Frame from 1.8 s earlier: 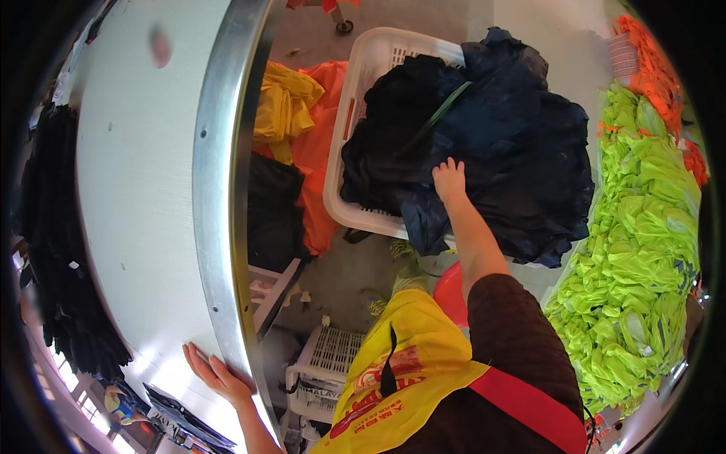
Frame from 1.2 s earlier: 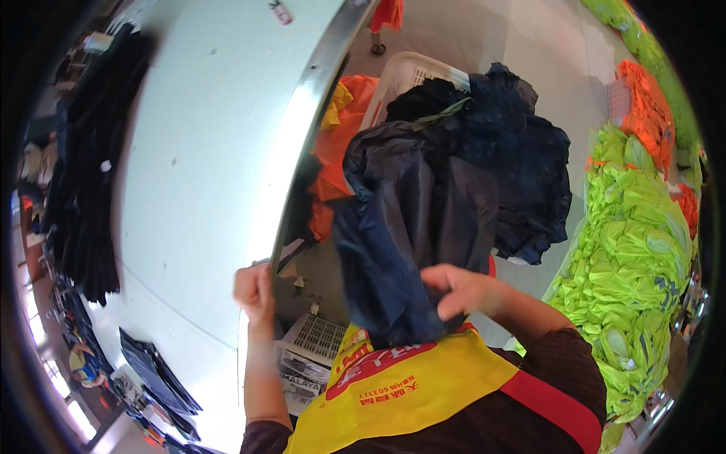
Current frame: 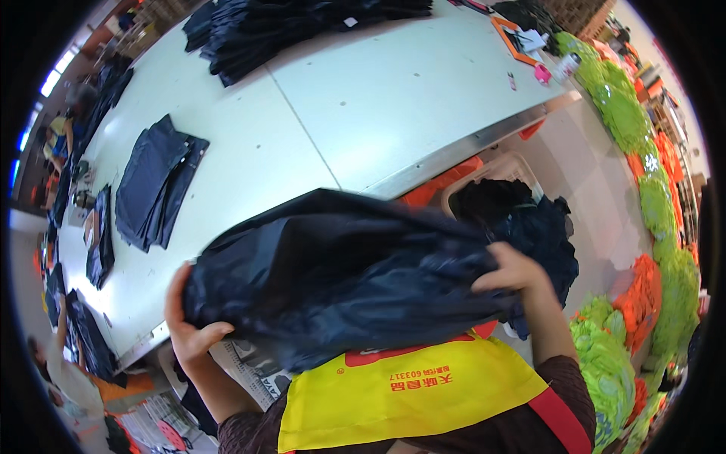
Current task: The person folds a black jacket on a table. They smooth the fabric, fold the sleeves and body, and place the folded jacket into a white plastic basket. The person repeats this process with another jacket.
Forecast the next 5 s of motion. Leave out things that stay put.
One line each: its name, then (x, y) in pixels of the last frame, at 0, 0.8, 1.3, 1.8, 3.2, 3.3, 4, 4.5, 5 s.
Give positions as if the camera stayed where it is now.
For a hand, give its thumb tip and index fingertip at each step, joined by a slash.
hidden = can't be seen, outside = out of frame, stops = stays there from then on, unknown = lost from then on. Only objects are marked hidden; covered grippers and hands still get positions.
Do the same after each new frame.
black jacket: (346, 278) (339, 148) (351, 136) (329, 145) (333, 132) (332, 124) (348, 140) (348, 138) (345, 130)
left hand: (230, 327)/(184, 265) (247, 185)/(214, 181) (254, 244)/(246, 248) (275, 120)/(272, 108) (292, 141)/(299, 145) (275, 146)/(278, 146) (271, 147)/(263, 157) (358, 167)/(356, 133) (350, 128)/(335, 109)
right hand: (475, 292)/(462, 263) (427, 79)/(443, 70) (462, 105)/(461, 104) (381, 33)/(399, 30) (348, 165)/(346, 165) (349, 148)/(346, 150) (409, 83)/(415, 84) (401, 76)/(403, 71) (389, 91)/(395, 70)

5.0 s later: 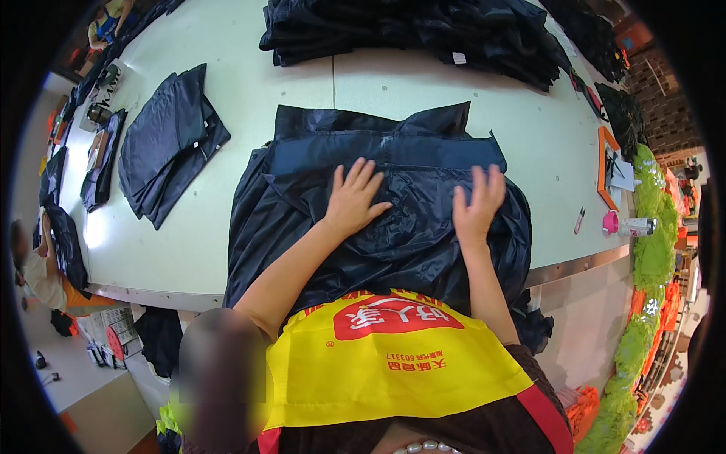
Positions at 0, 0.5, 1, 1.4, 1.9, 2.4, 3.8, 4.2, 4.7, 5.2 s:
black jacket: (383, 210) (369, 215) (362, 215) (370, 213) (368, 211) (370, 211) (370, 213) (371, 209) (373, 204) (371, 201)
left hand: (390, 207)/(386, 175) (397, 219)/(396, 190) (301, 163)/(286, 151) (380, 194)/(378, 163) (372, 204)/(373, 184) (355, 181)/(353, 174) (373, 192)/(370, 185) (373, 186)/(372, 180) (372, 175)/(365, 169) (372, 159)/(371, 150)
right hand: (455, 189)/(477, 170) (404, 187)/(408, 152) (382, 192)/(382, 164) (388, 182)/(388, 162) (388, 235)/(381, 199) (398, 173)/(406, 168) (385, 191)/(388, 187) (385, 189)/(386, 180) (385, 177)/(384, 166) (384, 161)/(383, 151)

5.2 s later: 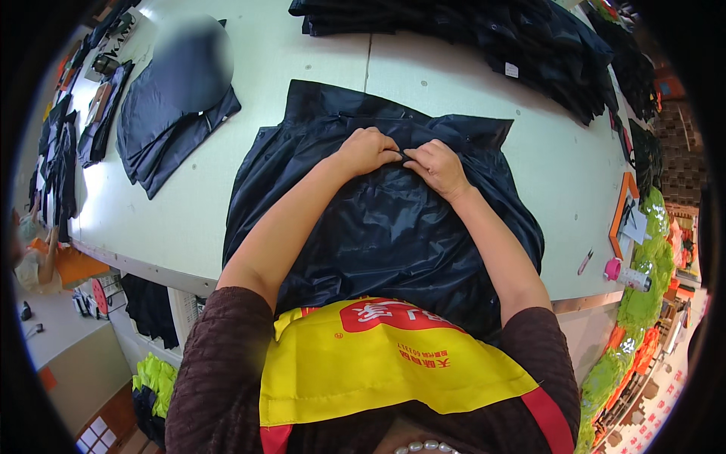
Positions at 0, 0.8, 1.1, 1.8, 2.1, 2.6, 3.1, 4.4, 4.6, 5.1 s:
black jacket: (386, 204) (385, 203) (391, 210) (380, 193) (390, 194) (402, 201) (407, 197) (407, 217) (401, 208) (389, 200)
left hand: (394, 159)/(395, 149) (403, 140)/(402, 134) (395, 159)/(403, 141) (410, 117)/(407, 110) (413, 113)/(404, 110) (447, 129)/(446, 126) (448, 119)/(447, 118) (474, 132)/(467, 130) (441, 119)/(433, 117) (294, 117)/(274, 106)
right hand: (408, 165)/(409, 153) (416, 122)/(411, 125) (407, 127)/(403, 122) (410, 101)/(416, 95) (455, 117)/(458, 114) (461, 117)/(461, 113) (468, 118)/(468, 118) (485, 138)/(487, 137) (487, 131)/(489, 131) (532, 152)/(539, 140)

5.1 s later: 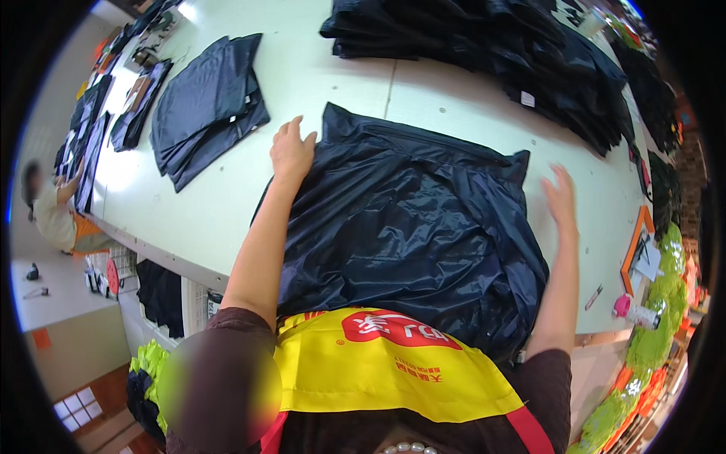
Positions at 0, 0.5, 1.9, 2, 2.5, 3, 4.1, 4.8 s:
black jacket: (403, 221) (398, 235) (412, 207) (405, 220) (386, 227) (407, 210) (404, 233) (403, 241)
pink thread snips: (593, 297) (596, 299) hidden hidden (445, 297) (300, 259) (389, 331) (403, 357)
left hand: (320, 133)/(302, 120) (319, 170)/(305, 160) (232, 60)/(206, 32) (242, 122)/(232, 100) (221, 251)/(217, 242) (360, 280)/(370, 267) (340, 308)/(343, 265) (352, 298)/(362, 304)
right hand: (549, 184)/(557, 172) (589, 298)/(591, 302) (670, 170)/(679, 167) (602, 179)/(614, 166) (459, 264)/(460, 254) (312, 262)/(327, 248) (378, 317)/(383, 317) (389, 328)/(394, 308)

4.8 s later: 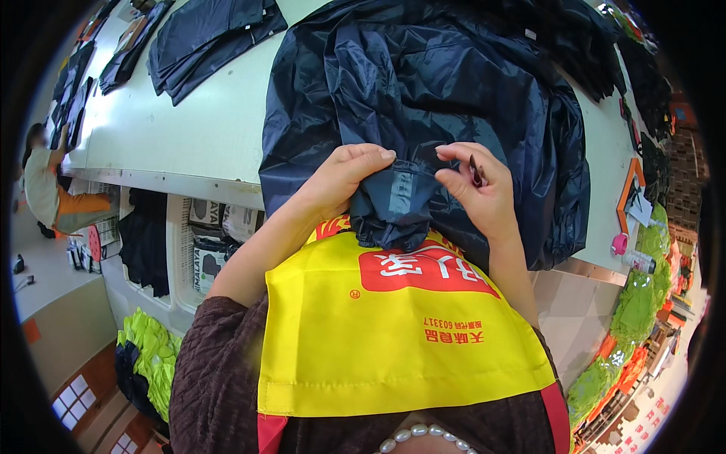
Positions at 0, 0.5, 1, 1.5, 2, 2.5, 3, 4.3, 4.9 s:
black jacket: (425, 125) (426, 127) (423, 130) (422, 130) (421, 130) (406, 123) (409, 119) (405, 100) (450, 126)
pink thread snips: (476, 173) (427, 199) (476, 176) (449, 191) (478, 161) (435, 208) hidden hidden hidden
left hand: (390, 153)/(400, 163) (394, 159)/(401, 172) (398, 159)/(408, 172) (400, 161)/(409, 175) (400, 168)/(406, 177) (375, 197)/(362, 183) (401, 174)/(390, 163) (291, 61)/(293, 56) (253, 64)/(251, 55)
right hand: (435, 180)/(438, 158) (418, 184)/(421, 178) (444, 174)/(445, 161) (455, 209)/(455, 176) (458, 184)/(462, 159) (407, 208)/(435, 198) (434, 115)/(443, 117) (423, 163)/(427, 158) (432, 238)/(433, 229)

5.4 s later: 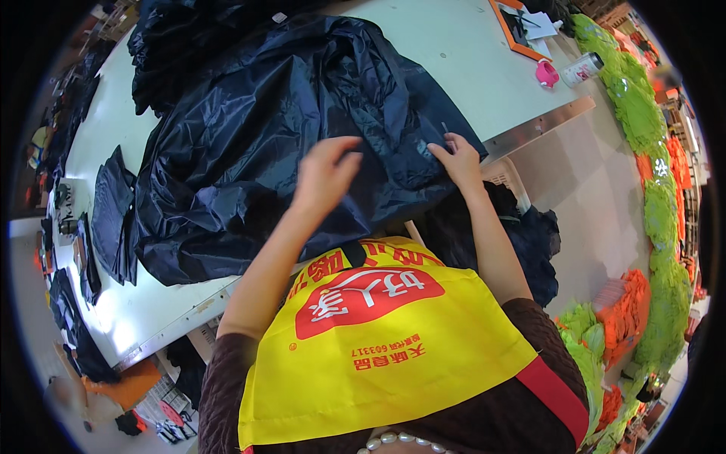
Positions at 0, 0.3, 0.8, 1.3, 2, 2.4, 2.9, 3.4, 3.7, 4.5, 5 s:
black jacket: (306, 142) (310, 136) (301, 137) (285, 136) (285, 147) (282, 149) (283, 149) (291, 138) (293, 138) (272, 141) (290, 159)
pink thread snips: (447, 136) (443, 145) (430, 143) (389, 138) (418, 125) (392, 138) (381, 142) (390, 160) (465, 77) (492, 95) (492, 95)
left hand: (349, 158)/(347, 141) (381, 159)/(369, 149) (364, 148)/(375, 154) (370, 148)/(378, 149) (365, 152)/(380, 154) (371, 163)/(384, 159) (375, 163)/(389, 159) (379, 164)/(390, 158) (368, 166)/(381, 156) (302, 168)/(303, 146) (311, 218)/(297, 209)
right hand: (433, 146)/(446, 138) (424, 157)/(426, 161) (411, 161)/(409, 139) (396, 145)/(396, 137) (429, 147)/(426, 129) (409, 157)/(410, 132) (400, 158)/(401, 135) (391, 175)/(391, 154) (462, 80)/(464, 81) (364, 198)/(349, 177) (308, 174)/(313, 161)

